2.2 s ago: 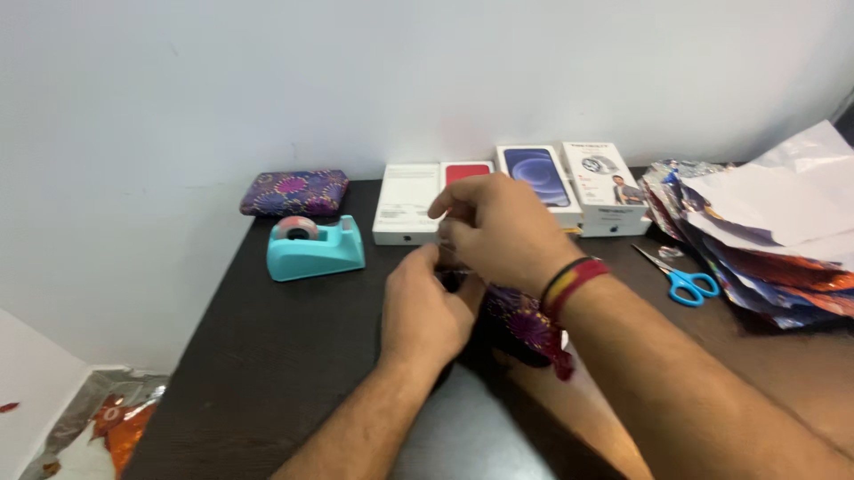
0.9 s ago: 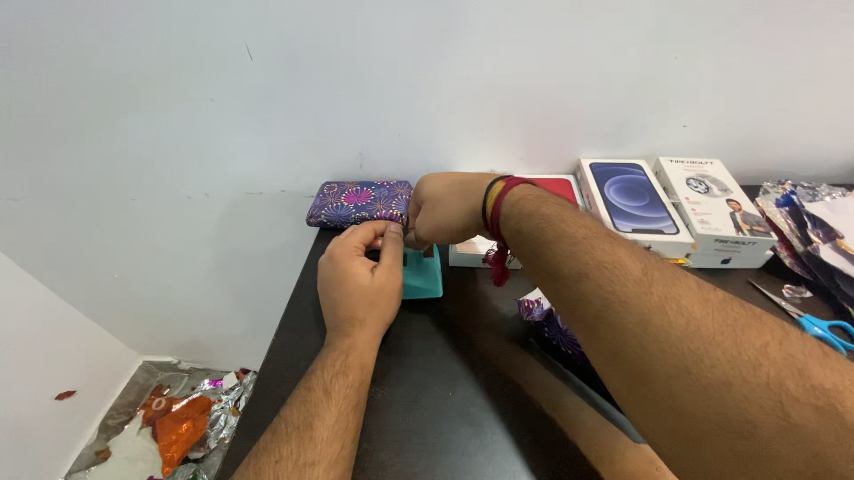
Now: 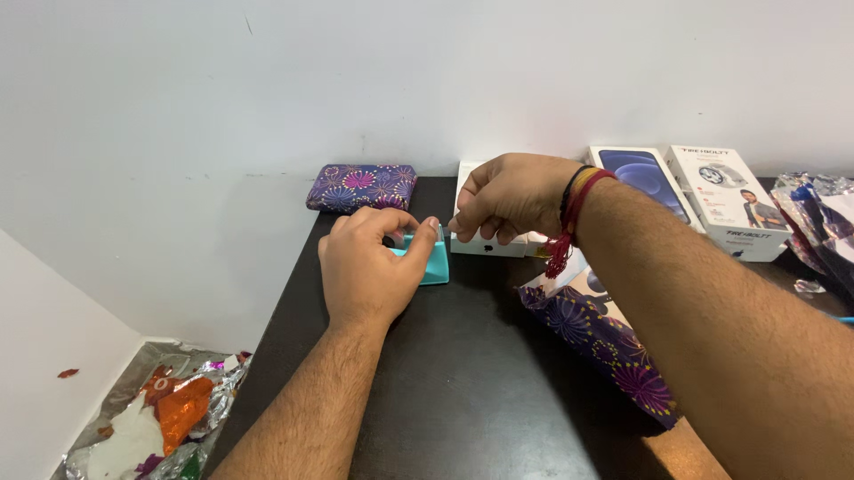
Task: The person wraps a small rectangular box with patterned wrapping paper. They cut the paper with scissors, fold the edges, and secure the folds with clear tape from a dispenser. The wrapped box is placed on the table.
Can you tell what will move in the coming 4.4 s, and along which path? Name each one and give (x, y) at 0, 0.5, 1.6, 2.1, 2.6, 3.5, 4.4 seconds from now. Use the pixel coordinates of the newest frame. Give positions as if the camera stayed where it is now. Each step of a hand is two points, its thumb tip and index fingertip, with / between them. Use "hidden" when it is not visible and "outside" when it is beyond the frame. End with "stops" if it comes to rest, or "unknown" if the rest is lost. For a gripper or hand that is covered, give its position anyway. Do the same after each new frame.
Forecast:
earbuds box: (596, 293) hidden (606, 313) (610, 321) (604, 322) (625, 316) (754, 328)
purple firework-patterned wrapping paper: (603, 349) (603, 349) (618, 372) (605, 355) (598, 359) (632, 372) outside
piece of clear tape: (446, 229) (453, 245) (615, 258) (618, 260) (612, 263) hidden hidden
left hand: (435, 224)/(416, 235) (437, 225)/(420, 232) (521, 289)/(514, 299) (548, 263)/(541, 276) (557, 283)/(561, 275) (589, 294)/(583, 288) (690, 411)/(722, 287)
right hand: (458, 229)/(465, 217) (461, 250)/(468, 231) (620, 313)/(642, 225) (614, 310)/(638, 213) (608, 312)/(629, 236) (600, 356)/(682, 227) (812, 413)/outside

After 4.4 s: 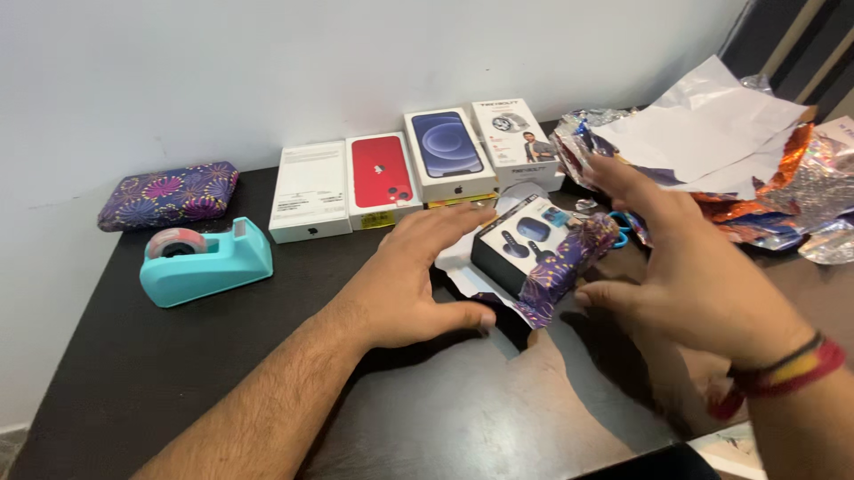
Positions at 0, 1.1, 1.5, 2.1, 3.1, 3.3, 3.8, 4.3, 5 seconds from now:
earbuds box: (528, 244) (565, 252) (569, 247) (553, 253) (553, 262) (556, 256) (548, 242) (557, 241) (468, 260)
purple firework-patterned wrapping paper: (567, 267) (594, 256) (594, 255) (573, 299) (556, 297) (561, 298) (579, 290) (581, 257) (456, 303)
left hand: (490, 324)/(495, 216) (566, 314)/(532, 272) (569, 306)/(535, 273) (551, 288)/(535, 267) (552, 280)/(536, 269) (535, 278)/(531, 274) (561, 296)/(534, 271) (566, 297)/(532, 265) (406, 242)/(371, 250)
right hand: (580, 300)/(591, 165) (587, 304)/(600, 300) (604, 295)/(621, 274) (576, 282)/(547, 245) (581, 290)/(556, 233) (577, 294)/(549, 235) (576, 291)/(563, 212) (574, 225)/(580, 193) (519, 246)/(509, 228)

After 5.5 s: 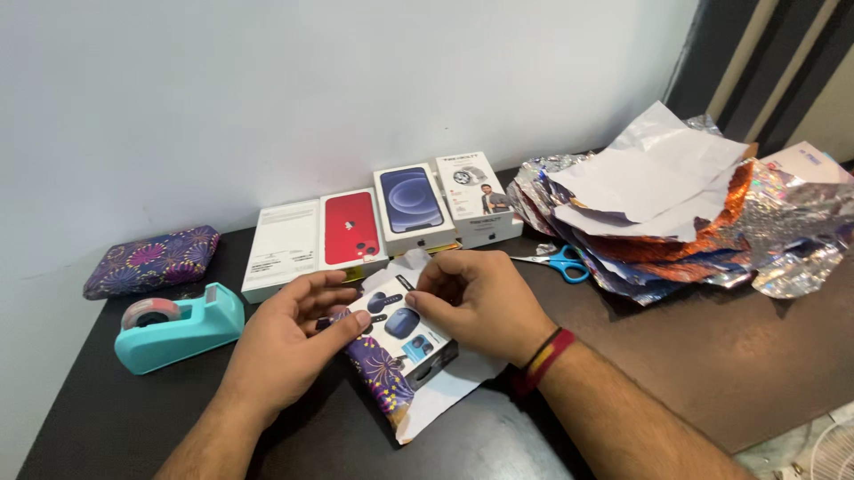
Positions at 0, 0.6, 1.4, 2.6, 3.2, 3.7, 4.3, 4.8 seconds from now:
earbuds box: (404, 331) (392, 341) (393, 357) (389, 347) stops
purple firework-patterned wrapping paper: (384, 377) (371, 384) (364, 399) (355, 375) stops
piece of clear tape: hidden hidden hidden hidden hidden (212, 286) (237, 289) (261, 299)
left hand: (367, 314)/(349, 272) (384, 309)/(375, 318) (387, 321)/(367, 315) (172, 272)/(177, 255) (174, 266)/(186, 264) (191, 267)/(198, 276) (221, 286)/(217, 285) (223, 291)/(221, 290)
right hand: (414, 300)/(424, 296) (399, 302)/(401, 257) (384, 320)/(379, 299) (205, 294)/(215, 292) (204, 292)/(213, 293) (219, 280)/(229, 276) (248, 291)/(253, 275) (261, 301)/(273, 280)

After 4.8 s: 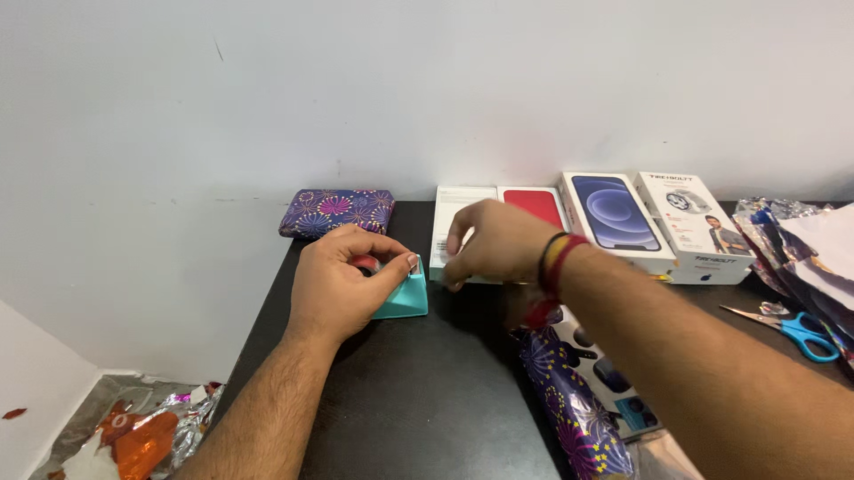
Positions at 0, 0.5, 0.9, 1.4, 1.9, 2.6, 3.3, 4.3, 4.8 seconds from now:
piece of clear tape: (442, 280) (555, 267) (566, 272) (555, 271) (556, 283) hidden hidden hidden hidden
left hand: (411, 262)/(405, 259) (407, 234)/(406, 213) (564, 250)/(568, 262) (531, 237)/(543, 251) (537, 254)/(549, 271) (561, 292)/(569, 314) (566, 297)/(570, 314) (567, 317)/(554, 322) (550, 321)/(567, 322)
right hand: (444, 283)/(456, 263) (602, 265)/(569, 220) (623, 295)/(591, 217) (608, 307)/(583, 254) (580, 371)/(552, 295) (589, 371)/(600, 297) (593, 369)/(576, 323) stops

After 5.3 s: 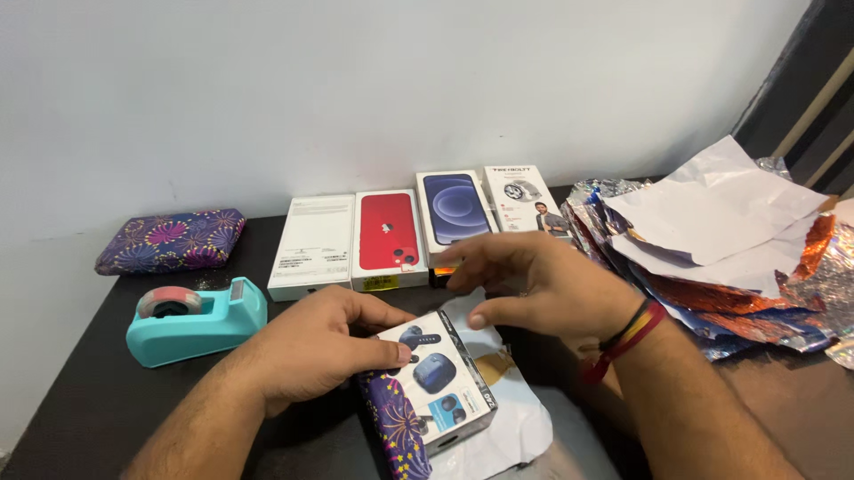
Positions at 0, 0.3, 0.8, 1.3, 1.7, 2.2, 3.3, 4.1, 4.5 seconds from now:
earbuds box: (434, 381) (430, 382) (452, 342) (451, 300) (438, 311) (434, 323) (420, 312) (425, 318) (449, 315)
purple firework-patterned wrapping paper: (396, 424) (394, 425) (436, 399) (449, 347) (437, 355) (430, 361) (420, 346) (427, 360) (459, 348)
left hand: (408, 354)/(419, 338) (413, 342)/(418, 323) (427, 322)/(425, 262) (421, 286)/(409, 230) (373, 258)/(406, 263) (378, 268)/(399, 262) (393, 262)/(363, 287) (399, 288)/(398, 290) (405, 293)/(412, 290)
right hand: (466, 327)/(435, 265) (464, 320)/(470, 302) (471, 252)/(461, 238) (461, 265)/(458, 222) (450, 287)/(449, 223) (434, 308)/(423, 253) (426, 292)/(411, 277) (444, 403)/(405, 272) (476, 380)/(425, 283)

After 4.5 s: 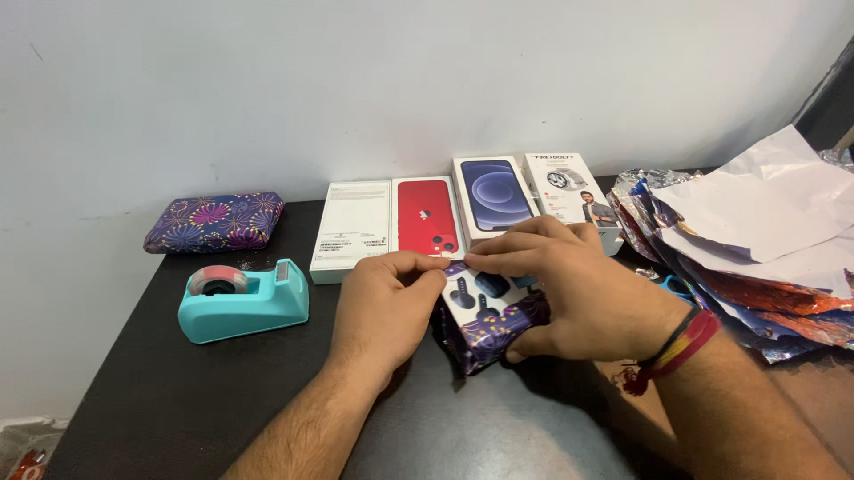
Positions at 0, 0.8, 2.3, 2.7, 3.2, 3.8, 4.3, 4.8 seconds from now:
earbuds box: (486, 299) (465, 327) hidden hidden hidden (486, 283) (486, 283) (496, 292)
purple firework-patterned wrapping paper: (500, 332) (477, 366) (408, 345) (408, 345) (408, 345) (408, 345) (408, 345) (515, 333)
piece of clear tape: hidden hidden hidden (285, 254) (302, 260) (313, 277) (429, 238) (475, 243)
left hand: (442, 274)/(449, 272) (421, 315)/(449, 285) (247, 239)/(258, 258) (274, 249)/(267, 263) (286, 258)/(271, 269) (287, 259)/(273, 269) (249, 246)/(237, 234) (431, 260)/(423, 238)
right hand: (512, 365)/(463, 266) (462, 266)/(453, 254) (275, 247)/(291, 257) (291, 249)/(302, 259) (305, 259)/(311, 240) (316, 277)/(323, 248) (454, 205)/(440, 192) (498, 268)/(489, 194)

